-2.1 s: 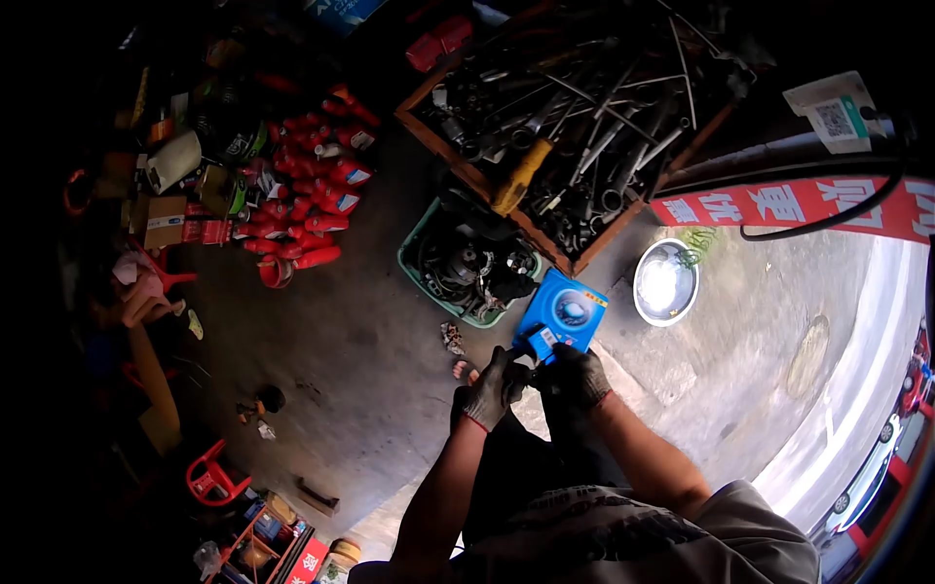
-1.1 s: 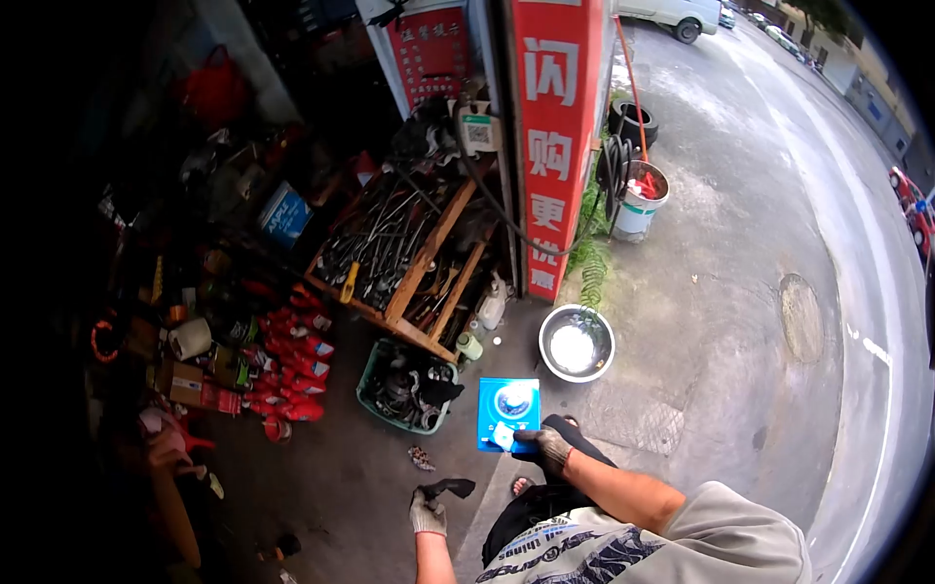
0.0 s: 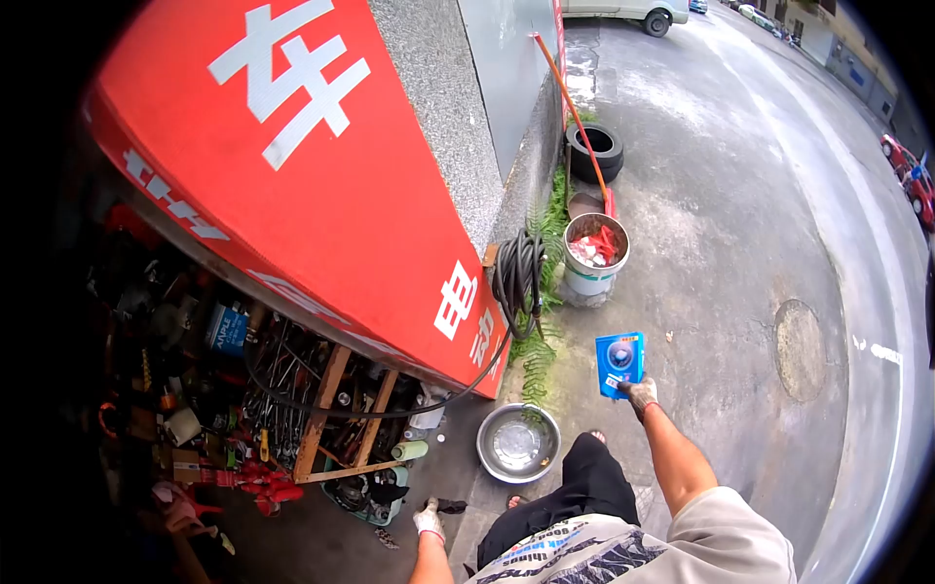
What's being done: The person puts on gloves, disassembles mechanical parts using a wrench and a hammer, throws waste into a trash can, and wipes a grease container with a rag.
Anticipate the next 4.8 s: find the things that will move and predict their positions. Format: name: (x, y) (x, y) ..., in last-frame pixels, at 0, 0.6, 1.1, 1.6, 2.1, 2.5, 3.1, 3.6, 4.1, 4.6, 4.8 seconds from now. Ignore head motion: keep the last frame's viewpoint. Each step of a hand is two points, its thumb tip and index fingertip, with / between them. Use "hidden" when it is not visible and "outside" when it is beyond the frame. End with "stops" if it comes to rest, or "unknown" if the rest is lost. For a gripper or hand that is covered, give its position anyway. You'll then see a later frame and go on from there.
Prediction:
blue cardboard box: (619, 364) (632, 272) (614, 265) stops
small black cloth strip: (450, 507) (536, 444) (554, 418) (571, 421) (560, 523) (478, 582) (424, 541) hidden hidden hidden hidden
large black rag: (386, 492) (386, 492) (386, 492) (386, 492) (386, 492) (386, 492) (386, 492) (392, 511) (402, 497) (386, 508) (380, 528)
left hand: (433, 495)/(431, 499) (510, 442)/(507, 447) (534, 419)/(532, 425) (564, 423)/(558, 425) outside outside outside outside outside outside outside
right hand: (621, 382)/(629, 375) (629, 249)/(635, 253) (613, 263)/(616, 264) (561, 398)/(557, 419) (558, 530)/(557, 526) (474, 581)/outside (412, 538)/(410, 528) (393, 511)/(385, 502) (389, 487)/(388, 478) (380, 501)/(385, 499) (376, 517)/(382, 518)

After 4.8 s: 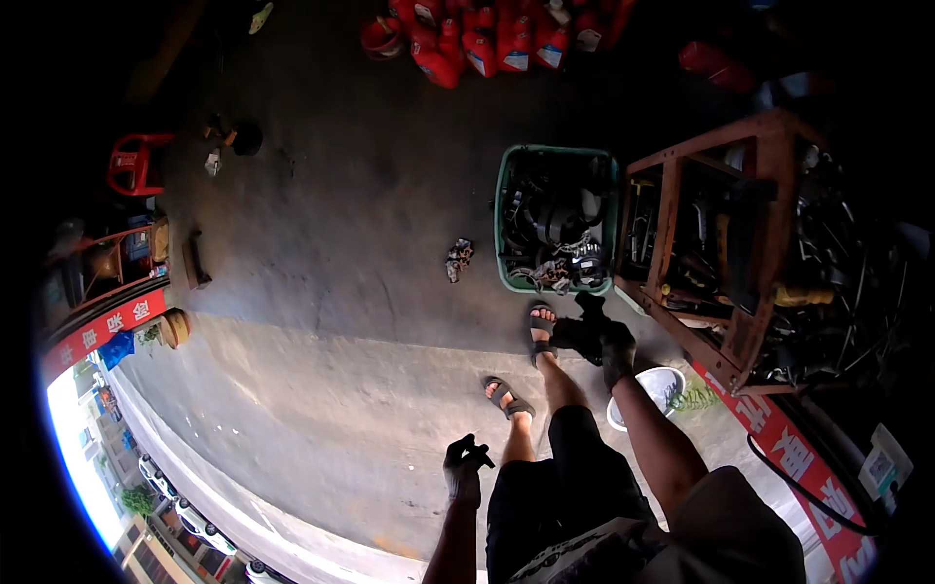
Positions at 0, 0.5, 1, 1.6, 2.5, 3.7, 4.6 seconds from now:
large black rag: (583, 333) (661, 459) (716, 510) (816, 455) (830, 438) hidden hidden
left hand: (480, 453)/(474, 443) (516, 501)/(515, 495) (560, 525)/(562, 529) (727, 503)/(729, 499) (767, 506)/(766, 504) (509, 554)/(506, 549) (367, 510)/(366, 514)
right hand: (604, 321)/(601, 322) (676, 463)/(670, 455) (731, 516)/(729, 507) (817, 463)/(819, 461) (779, 460)/(772, 454) (688, 384)/(697, 370) (430, 380)/(435, 386)

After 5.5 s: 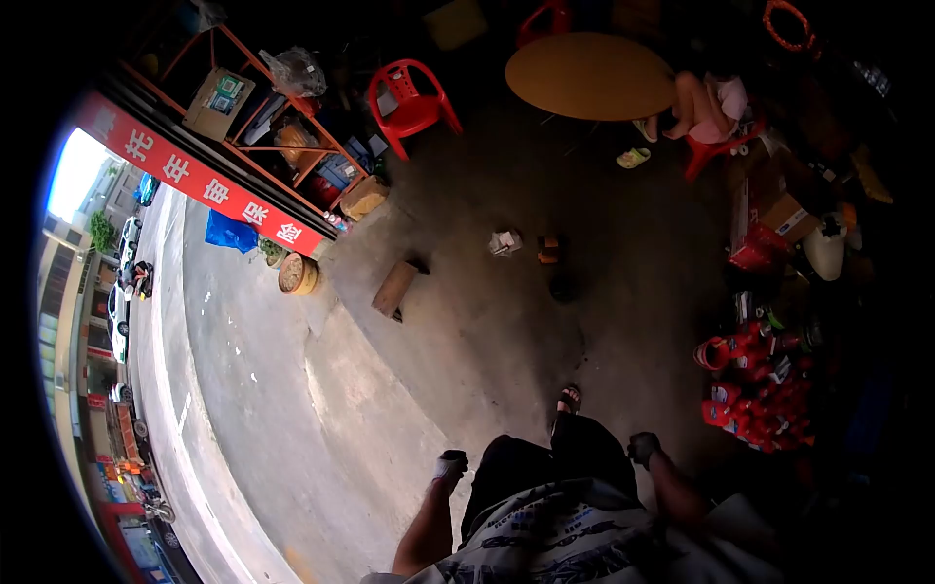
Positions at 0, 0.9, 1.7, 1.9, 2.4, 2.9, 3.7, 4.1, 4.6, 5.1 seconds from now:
clear plastic bag with red label: (504, 242) (504, 242) (518, 241) (514, 249) (510, 263) (550, 265) (488, 426) (534, 495) (512, 494) (565, 513)
small wooden stool: (397, 288) (397, 288) (397, 288) (397, 288) (420, 272) (441, 282) (509, 211) (619, 290) (741, 457) (721, 507)
left hand: (466, 457)/(467, 456) (450, 249)/(452, 251) (512, 235)/(509, 239) (505, 250)/(504, 249) (438, 247)/(428, 240) (450, 262)/(448, 258) (492, 201)/(498, 203) (605, 257)/(607, 259) (723, 444)/(727, 433) (719, 464)/(720, 456)
right hand: (629, 439)/(628, 443) (521, 245)/(520, 248) (524, 246)/(526, 244) (513, 242)/(513, 245) (508, 252)/(507, 253) (543, 252)/(543, 257) (478, 412)/(480, 412) (535, 487)/(534, 487) (509, 485)/(507, 488) (558, 504)/(557, 502)

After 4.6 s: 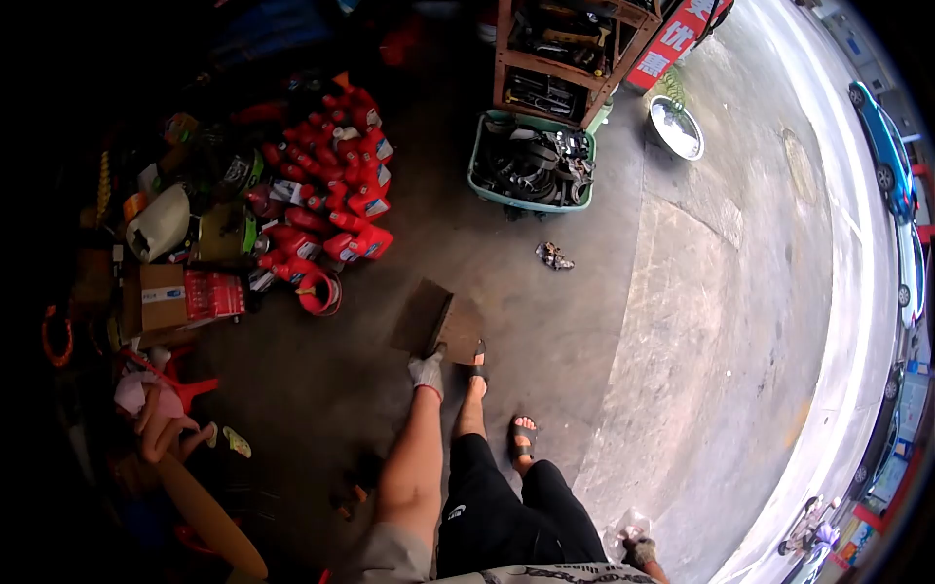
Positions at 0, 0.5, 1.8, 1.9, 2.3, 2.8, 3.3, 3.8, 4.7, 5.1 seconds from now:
clear plastic bag with red label: (630, 533) (623, 508) (658, 106) (656, 103) (624, 195) (666, 332) (702, 303) (730, 353) (689, 296) (809, 135)
small wooden stool: (438, 324) (530, 235) stops
left hand: (443, 346)/(428, 339) (479, 270)/(470, 273) (650, 138)/(640, 158) (643, 145)/(631, 162) (612, 227)/(608, 240) (654, 351)/(657, 361) (703, 330)/(713, 337) (714, 350)/(704, 363) (679, 309)/(679, 307) (799, 149)/(794, 154)
right hand: (620, 543)/(625, 534) (615, 526)/(615, 521) (660, 156)/(647, 165) (671, 151)/(657, 160) (670, 221)/(659, 219) (636, 171)/(646, 181) (588, 127)/(589, 121) (719, 223)/(724, 220) (759, 265)/(746, 251) (803, 163)/(791, 162)

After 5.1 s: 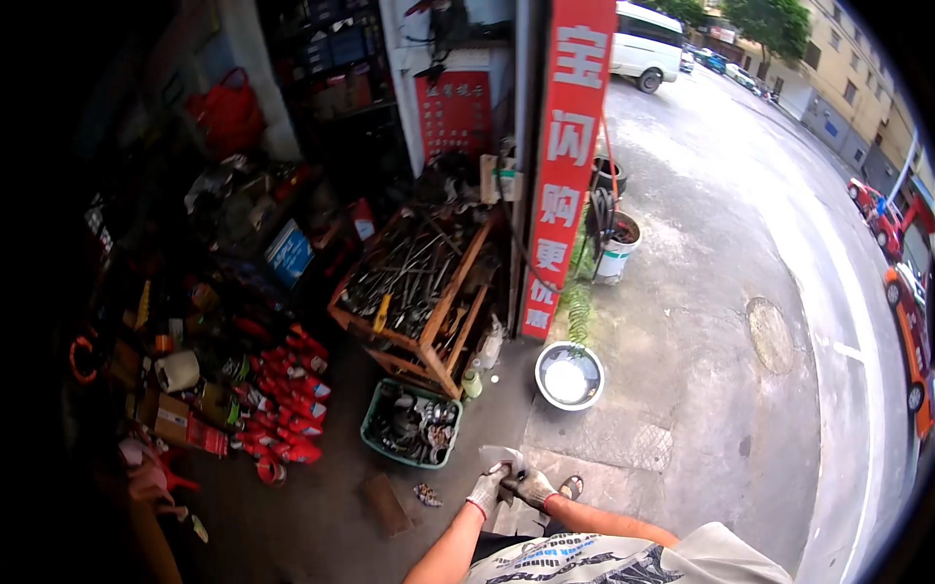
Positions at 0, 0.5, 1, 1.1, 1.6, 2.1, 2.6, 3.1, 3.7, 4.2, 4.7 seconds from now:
clear plastic bag with red label: (503, 460) (677, 369) (728, 374) (727, 362) (672, 248) (639, 223) (628, 218) (622, 231) (627, 217) (627, 217) hidden
left hand: (508, 467)/(514, 468) (663, 360)/(655, 362) (593, 162)/(581, 149) (583, 169)/(579, 154) (599, 161)/(598, 150) (604, 148)/(598, 141) (593, 145)/(583, 143) (592, 144)/(580, 143) (604, 149)/(588, 155) (619, 186)/(607, 192) (690, 342)/(687, 348)
right hand: (503, 482)/(516, 472) (671, 381)/(670, 379) (722, 378)/(725, 386) (721, 367)/(723, 375) (673, 254)/(676, 261) (640, 227)/(645, 233) (631, 233)/(627, 226) (623, 242)/(620, 237) (640, 226)/(638, 228) (655, 262)/(657, 264) (690, 348)/(687, 354)

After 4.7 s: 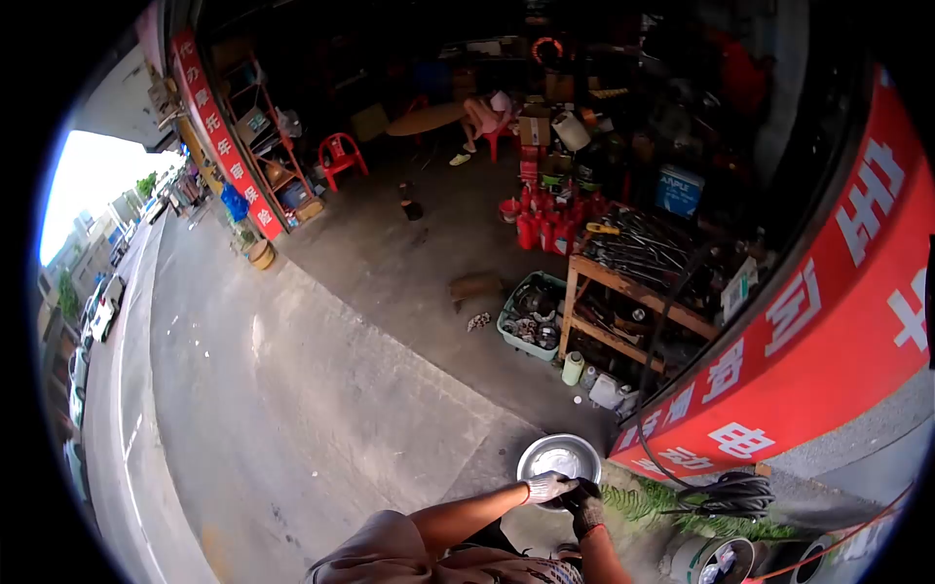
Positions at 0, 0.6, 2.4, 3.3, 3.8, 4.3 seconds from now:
left hand: (570, 481)/(567, 486) (431, 402)/(440, 410) (490, 207)/(494, 212) (520, 215)/(517, 214) (522, 198)/(524, 207) (535, 189)/(550, 191)
right hand: (563, 482)/(560, 481) (438, 416)/(433, 426) (497, 198)/(490, 199) (510, 192)/(526, 190) (519, 210)/(517, 213) (550, 231)/(550, 235)

